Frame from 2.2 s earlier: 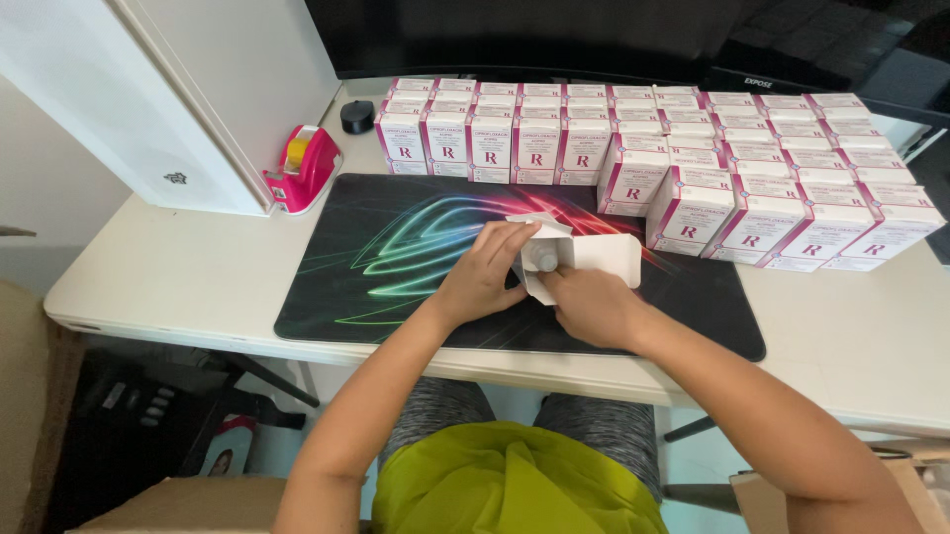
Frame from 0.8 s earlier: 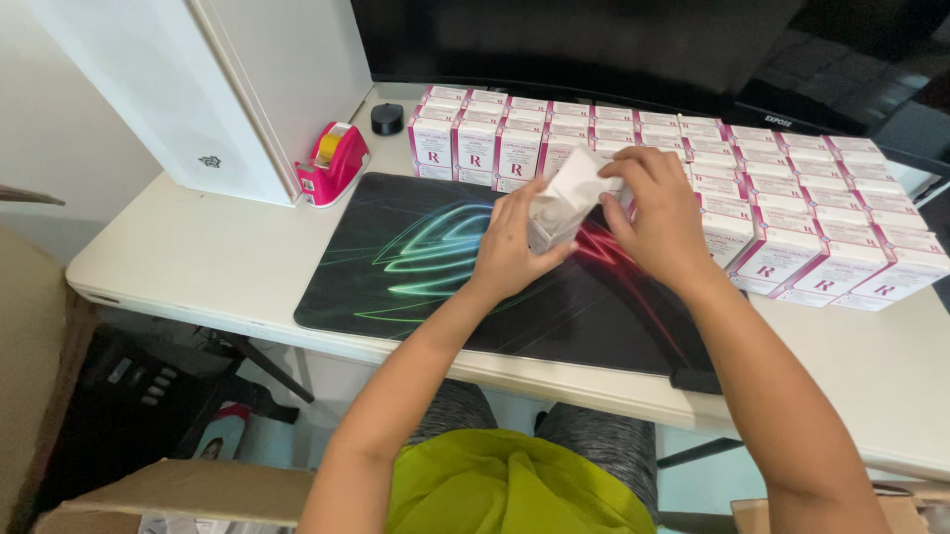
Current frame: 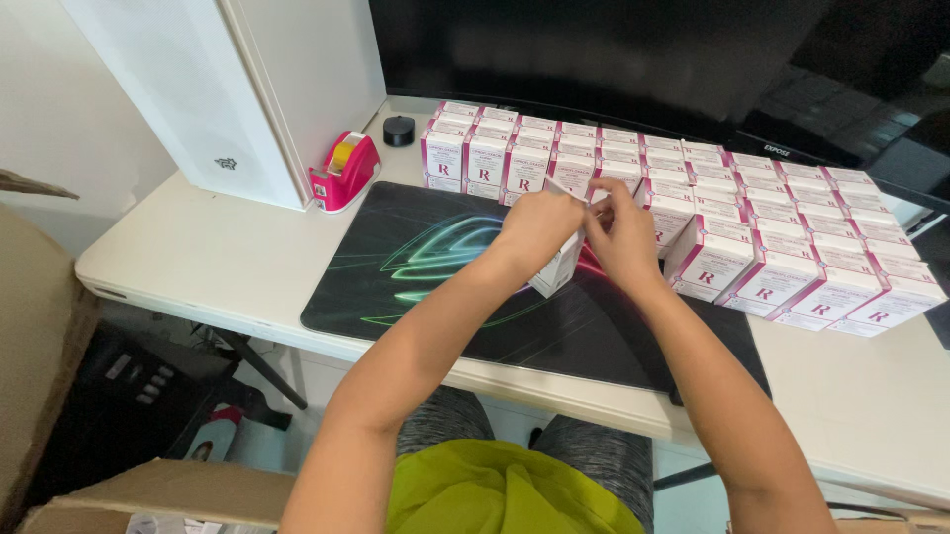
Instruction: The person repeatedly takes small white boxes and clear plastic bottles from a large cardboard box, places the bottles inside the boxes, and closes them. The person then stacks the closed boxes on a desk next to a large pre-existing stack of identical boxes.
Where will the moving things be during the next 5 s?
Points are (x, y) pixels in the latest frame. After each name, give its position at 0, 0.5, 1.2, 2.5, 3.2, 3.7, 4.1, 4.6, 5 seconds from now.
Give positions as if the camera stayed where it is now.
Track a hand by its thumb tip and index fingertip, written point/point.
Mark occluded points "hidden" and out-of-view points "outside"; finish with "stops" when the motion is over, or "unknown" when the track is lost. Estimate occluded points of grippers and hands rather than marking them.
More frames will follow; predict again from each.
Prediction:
white and pink Rx box: (558, 255) (561, 254) (549, 254) (554, 250) (617, 218) stops
left hand: (560, 219)/(567, 211) (557, 210)/(558, 184) (529, 229)/(526, 189) (559, 264)/(542, 220) (595, 233)/(603, 201) (598, 222)/(607, 192) (734, 270)/(781, 213) outside outside
right hand: (586, 212)/(594, 185) (594, 201)/(597, 209) (564, 233)/(562, 209) (563, 256)/(555, 236) (648, 236)/(650, 215) (637, 249)/(652, 211) (839, 280)/(855, 238) outside outside

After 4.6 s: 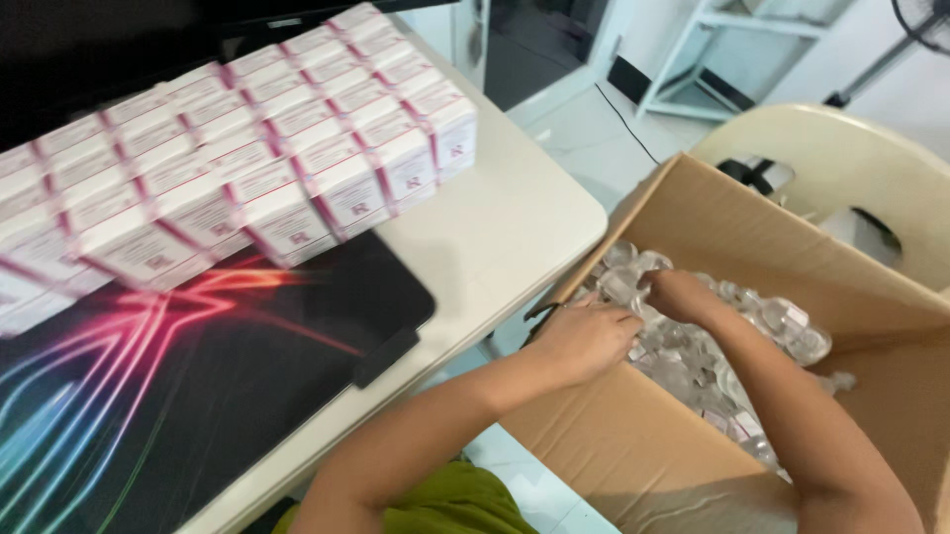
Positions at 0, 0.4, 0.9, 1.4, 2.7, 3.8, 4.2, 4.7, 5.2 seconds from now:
clear plastic bottle: hidden hidden (657, 263) (250, 297) hidden hidden hidden hidden hidden
left hand: (633, 344)/(629, 333) (624, 335)/(613, 329) (601, 314)/(594, 264) (275, 361)/(192, 294) outside outside outside outside outside
right hand: (650, 299)/(642, 286) (626, 294)/(611, 251) (662, 287)/(661, 241) (217, 331)/(195, 298) outside outside unknown

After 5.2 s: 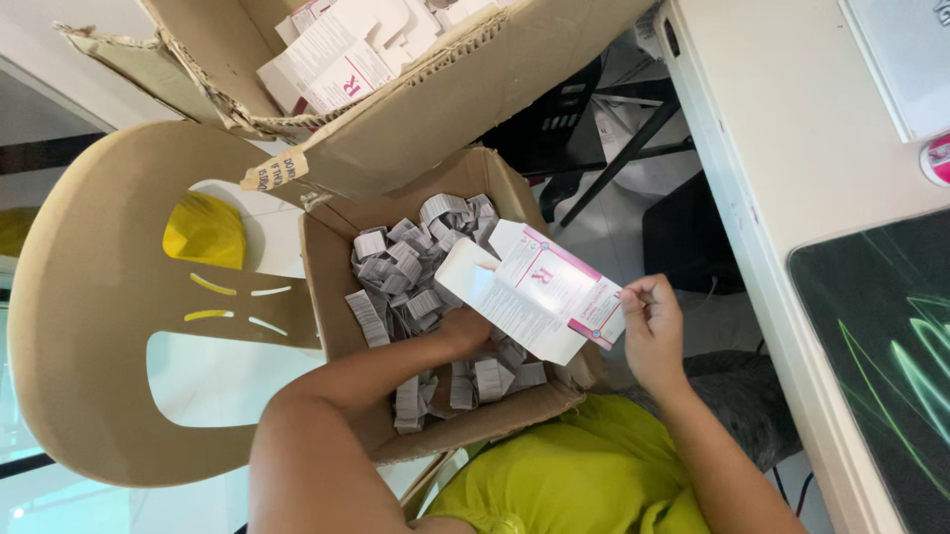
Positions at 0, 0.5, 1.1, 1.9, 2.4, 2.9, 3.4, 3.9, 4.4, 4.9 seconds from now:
white and pink Rx box: (534, 291) (593, 280) outside outside outside outside outside outside outside outside
folded paper leaflet: hidden (528, 331) outside hidden hidden hidden hidden hidden hidden hidden
left hand: (493, 349)/(490, 320) (511, 307)/(513, 286) outside outside outside outside outside outside outside outside
right hand: (624, 292)/(626, 297) (700, 299)/(698, 305) outside outside outside outside outside outside outside outside

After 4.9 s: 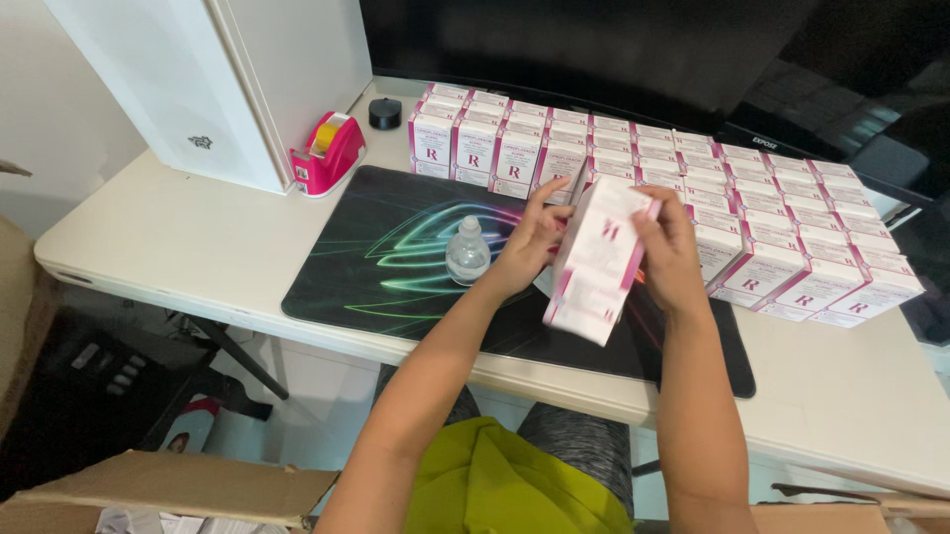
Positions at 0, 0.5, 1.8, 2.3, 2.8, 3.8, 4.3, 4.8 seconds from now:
clear plastic bottle: (468, 252) (468, 252) (468, 252) (472, 261) (476, 270) (475, 278) (484, 272) (492, 271)
white and pink Rx box: (600, 252) (577, 197) (543, 217) stops
folded paper leaflet: (545, 280) (545, 280) (539, 287) (482, 308) (461, 311) (466, 311) (474, 303) (484, 303)
left hand: (557, 221)/(565, 184) (570, 233)/(526, 168) (510, 227)/(491, 191) (489, 270)/(470, 232) (483, 273)/(466, 257) (491, 305)/(459, 254) (497, 295)/(453, 237) (489, 311)/(465, 255)
right hand: (634, 213)/(632, 191) (600, 236)/(628, 187) (574, 278)/(575, 274) (517, 305)/(515, 299) (502, 292)/(501, 263) (510, 286)/(501, 253) (499, 295)/(501, 247) (494, 294)/(506, 242)

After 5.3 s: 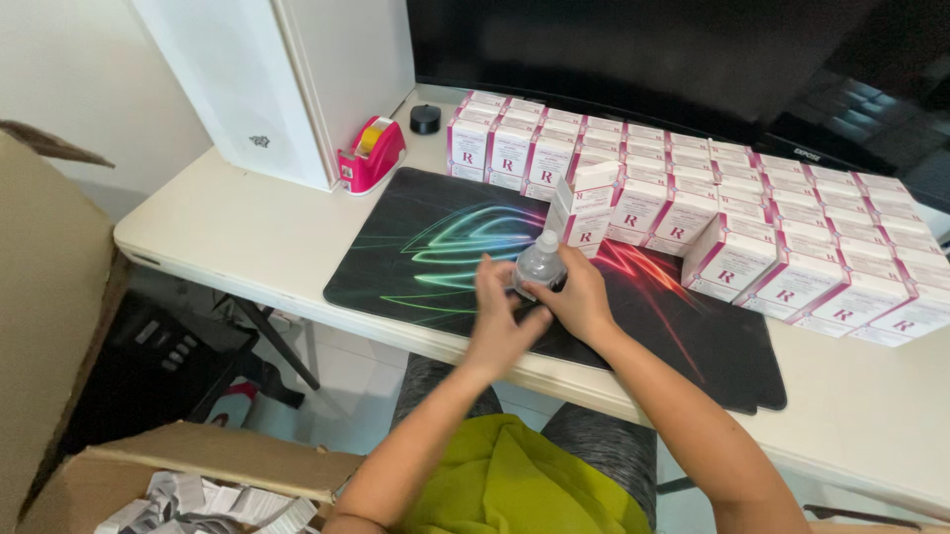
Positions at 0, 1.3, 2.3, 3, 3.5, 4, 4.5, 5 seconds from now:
clear plastic bottle: (539, 266) (632, 213) (609, 225) (606, 233) (605, 245) (609, 241) (598, 239) hidden
white and pink Rx box: (583, 215) (575, 207) (590, 233) (579, 227) (578, 234) (589, 243) (603, 244) (596, 250)
folded paper leaflet: (528, 289) (599, 220) (587, 221) hidden hidden hidden hidden hidden
left hand: (543, 312)/(508, 262) (568, 234)/(583, 213) (583, 257)/(575, 219) (584, 252)/(582, 227) (587, 258)/(595, 242) (586, 266)/(590, 228) (580, 265)/(570, 234) (583, 273)/(579, 227)
right hand: (528, 288)/(546, 243) (610, 234)/(642, 195) (586, 250)/(619, 212) (586, 258)/(613, 216) (596, 249)/(611, 238) (594, 256)/(611, 233) (643, 224)/(652, 223) (595, 259)/(590, 234)

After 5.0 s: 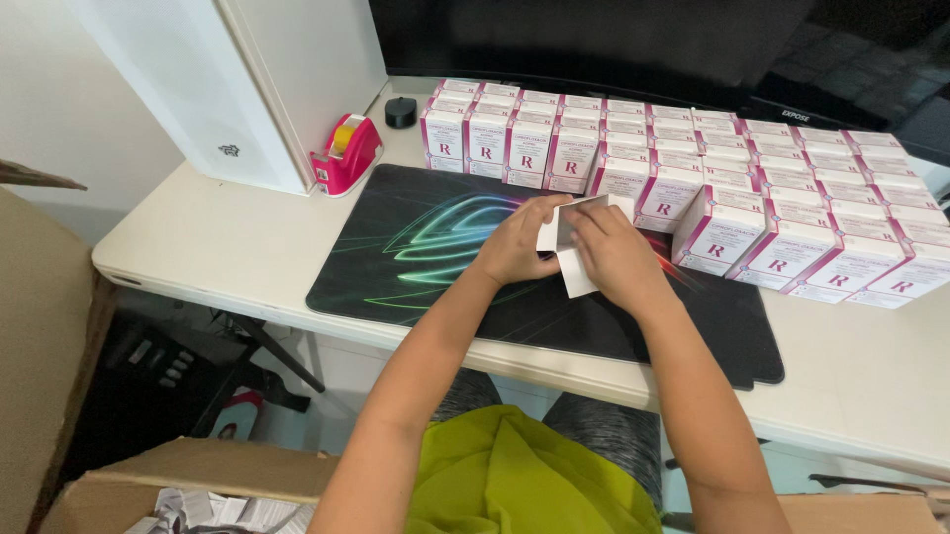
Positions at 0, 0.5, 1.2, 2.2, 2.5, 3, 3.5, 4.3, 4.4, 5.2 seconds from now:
white and pink Rx box: (574, 234) (576, 234) (582, 239) (586, 227) (586, 232) (585, 230) (581, 227) (554, 196) (551, 189) (571, 179)
left hand: (567, 256)/(559, 210) (573, 263)/(578, 229) (580, 253)/(569, 216) (578, 252)/(577, 215) (578, 260)/(581, 212) (579, 257)/(578, 203) (577, 254)/(572, 194) (548, 217)/(534, 157) (543, 205)/(528, 145) (699, 259)/(732, 187)
right hand: (577, 242)/(570, 216) (579, 252)/(574, 234) (583, 245)/(581, 216) (618, 212)/(622, 211) (613, 214)/(615, 212) (612, 205)/(611, 201) (603, 214)/(603, 197) (624, 204)/(641, 166) (642, 195)/(660, 166) (766, 198)/(782, 171)

